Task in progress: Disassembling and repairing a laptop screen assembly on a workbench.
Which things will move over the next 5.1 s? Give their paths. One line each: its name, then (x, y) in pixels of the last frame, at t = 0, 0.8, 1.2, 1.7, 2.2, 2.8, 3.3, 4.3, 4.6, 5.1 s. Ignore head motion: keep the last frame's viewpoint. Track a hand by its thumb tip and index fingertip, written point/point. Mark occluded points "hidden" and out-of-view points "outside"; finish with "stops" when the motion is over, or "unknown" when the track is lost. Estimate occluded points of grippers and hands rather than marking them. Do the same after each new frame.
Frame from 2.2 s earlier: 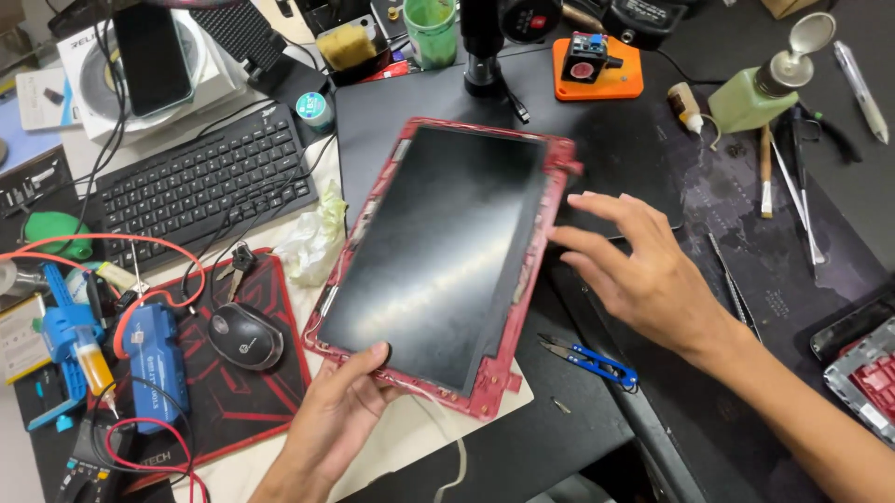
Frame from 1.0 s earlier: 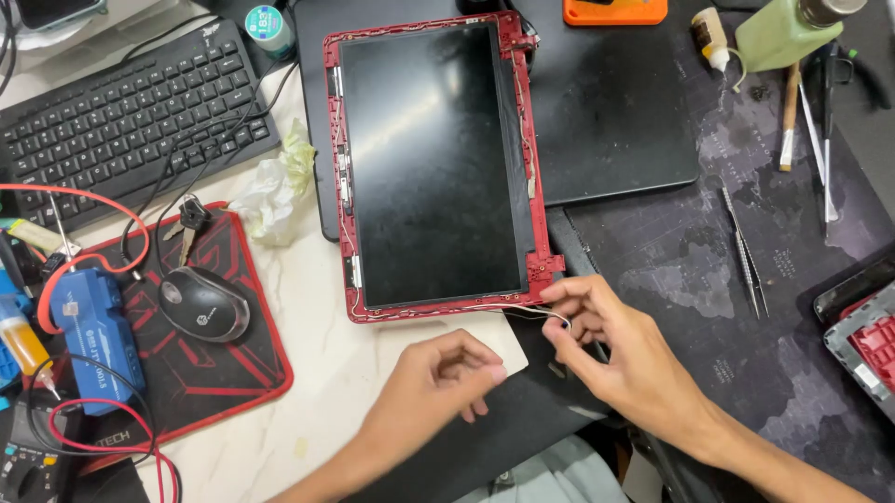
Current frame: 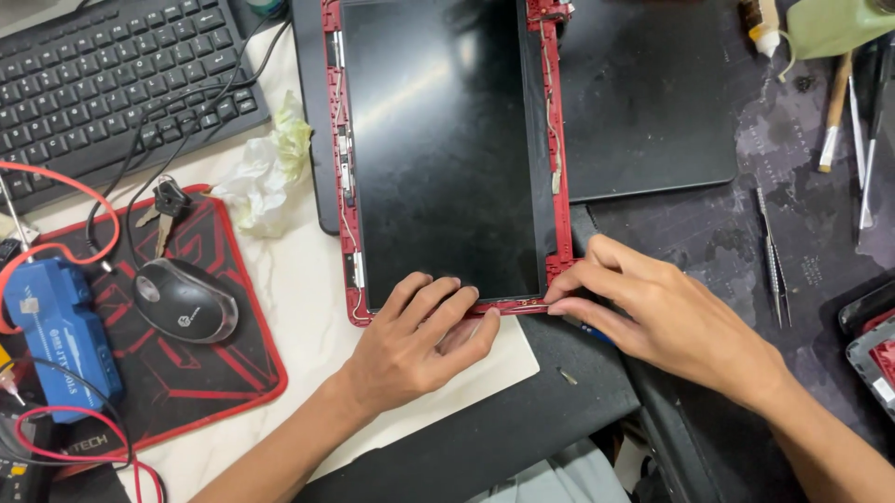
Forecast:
thin white antenna wire: (538, 306) (532, 312) (533, 310) (526, 312) (531, 311) (576, 294) (577, 290) (577, 290) (577, 293) (566, 316)
left hand: (469, 325)/(491, 318) (473, 330)/(495, 317) (471, 328)/(501, 321) (476, 337)/(496, 314) (471, 327)/(516, 312) (522, 330)/(520, 323) (517, 327)/(528, 318) (516, 326)/(524, 312) (517, 324)/(526, 310) (522, 322)/(533, 306)
right hand: (563, 317)/(557, 291) (561, 323)/(557, 300) (563, 326)/(560, 302) (595, 335)/(544, 303) (583, 332)/(541, 301) (586, 310)/(583, 284) (578, 303)/(585, 278) (573, 302)/(583, 277) (570, 301)/(582, 279) (580, 334)/(596, 309)

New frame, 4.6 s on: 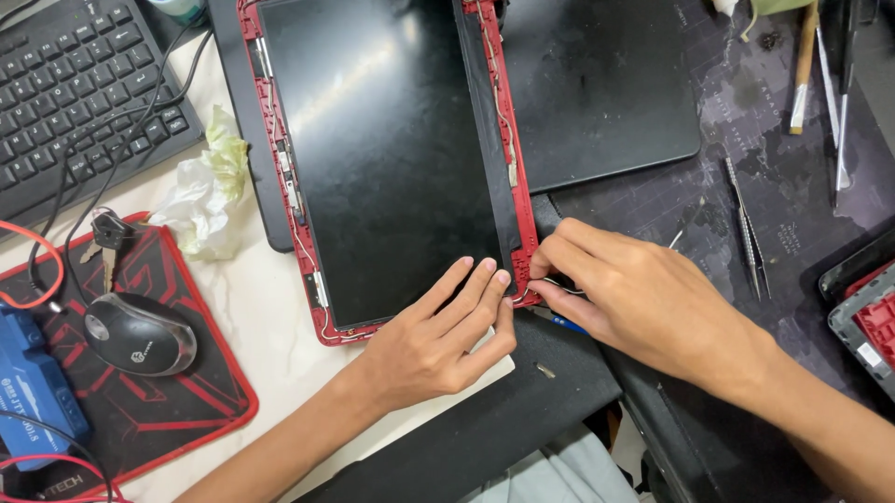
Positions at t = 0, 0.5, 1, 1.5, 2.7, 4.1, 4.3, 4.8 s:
thin white antenna wire: (548, 282) (539, 306) (548, 296) (534, 288) (652, 201) (558, 276) (550, 272) (536, 272)
left hand: (490, 319)/(497, 304) (494, 317)/(504, 300) (490, 318)/(499, 298) (488, 320)/(500, 298) (488, 326)/(505, 307) (488, 322)/(519, 289) stops
right hand: (541, 291)/(552, 268) (553, 324)/(570, 296) (551, 321)/(544, 287) (538, 308)/(547, 281) (538, 294)/(534, 268) (527, 290)/(531, 266) (525, 285)/(528, 258) (527, 291)/(537, 230)

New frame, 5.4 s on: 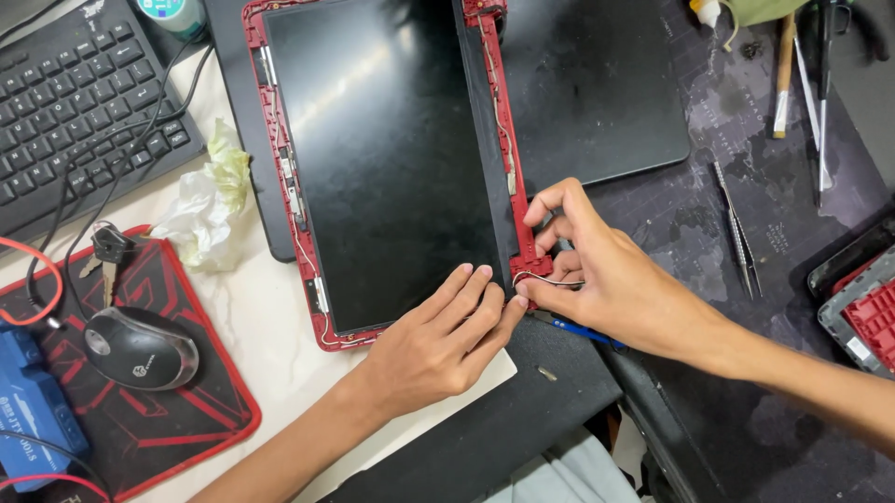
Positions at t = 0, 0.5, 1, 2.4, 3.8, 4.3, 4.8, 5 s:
thin white antenna wire: (543, 278) (534, 279) (525, 277) hidden (515, 286) stops
left hand: (487, 327)/(517, 292) (487, 333)/(507, 305) (486, 330)/(517, 293) (489, 333)/(513, 301) (455, 330)/(463, 323) (451, 346)/(474, 320) (457, 345)/(482, 317) (459, 339)/(487, 316)
right hand: (520, 290)/(533, 224) (515, 292)/(530, 231) (525, 290)/(526, 232) (540, 298)/(519, 286) (550, 288)/(516, 268) (560, 311)/(523, 288) (552, 314)/(515, 308) (554, 318)/(511, 314)

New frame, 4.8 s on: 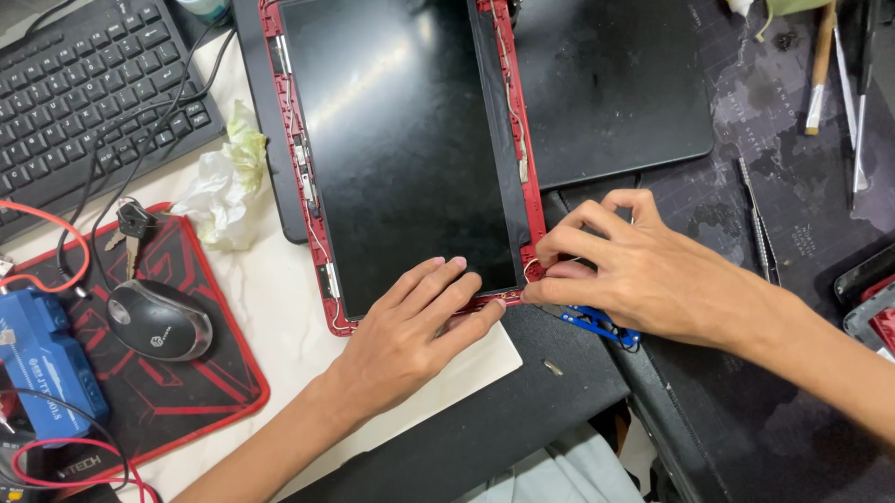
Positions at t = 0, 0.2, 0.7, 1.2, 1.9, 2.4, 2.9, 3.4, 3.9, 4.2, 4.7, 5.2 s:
thin white antenna wire: (531, 265) (532, 264) (532, 265) (532, 266) hidden hidden hidden (542, 266) (548, 264) (549, 265) (550, 262) (550, 253)
left hand: (470, 327)/(496, 300) (472, 321)/(501, 300) (468, 325)/(510, 297) (460, 323)/(510, 299) (465, 323)/(503, 291) (460, 318)/(458, 307) (463, 320)/(469, 304) (494, 314)/(526, 288) (494, 316)/(525, 285) (494, 316)/(525, 285) (497, 314)/(520, 277) (494, 309)/(515, 275)
right hand: (567, 301)/(529, 293) (568, 306)/(525, 299) (581, 306)/(535, 277) (580, 307)/(536, 286) (533, 304)/(536, 280) (535, 298)/(534, 276) (533, 298)/(533, 272) (543, 289)/(535, 272) (528, 288)/(529, 264) (524, 284)/(533, 262) (533, 283)/(535, 260) (535, 268)/(540, 204)

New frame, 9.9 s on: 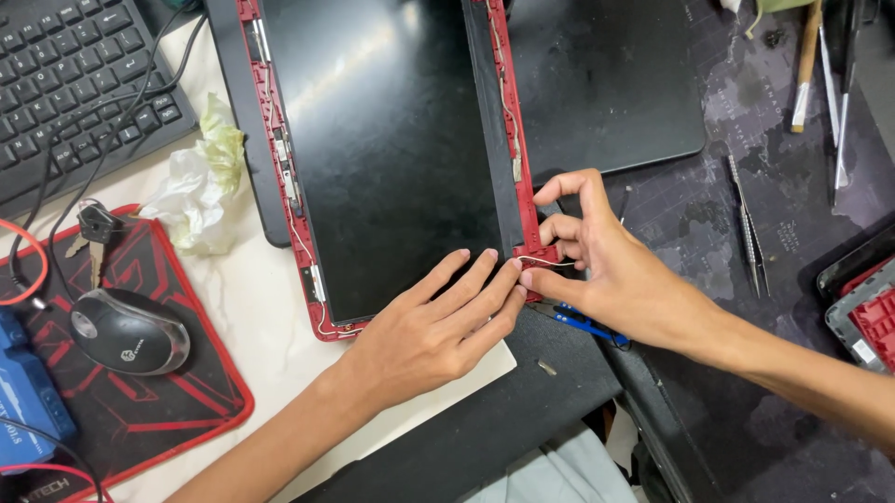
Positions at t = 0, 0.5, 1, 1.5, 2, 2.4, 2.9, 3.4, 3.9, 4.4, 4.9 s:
thin white antenna wire: (541, 261) (538, 258) (542, 262) (522, 267) (537, 267) (534, 272) (532, 273) (526, 263) (542, 264) stops
left hand: (482, 319)/(514, 286) (477, 313)/(498, 281) (479, 312)/(503, 276) (478, 310)/(502, 277) (480, 314)/(504, 275) stops
right hand: (524, 280)/(536, 209) (521, 279)/(532, 208) (523, 284)/(531, 231) (539, 286)/(539, 265) (539, 279)/(545, 261) (544, 286)/(552, 263) (545, 294)/(552, 268) (529, 281)/(532, 255) (533, 279)/(536, 258) (535, 281)/(540, 255) (528, 275)/(520, 255)

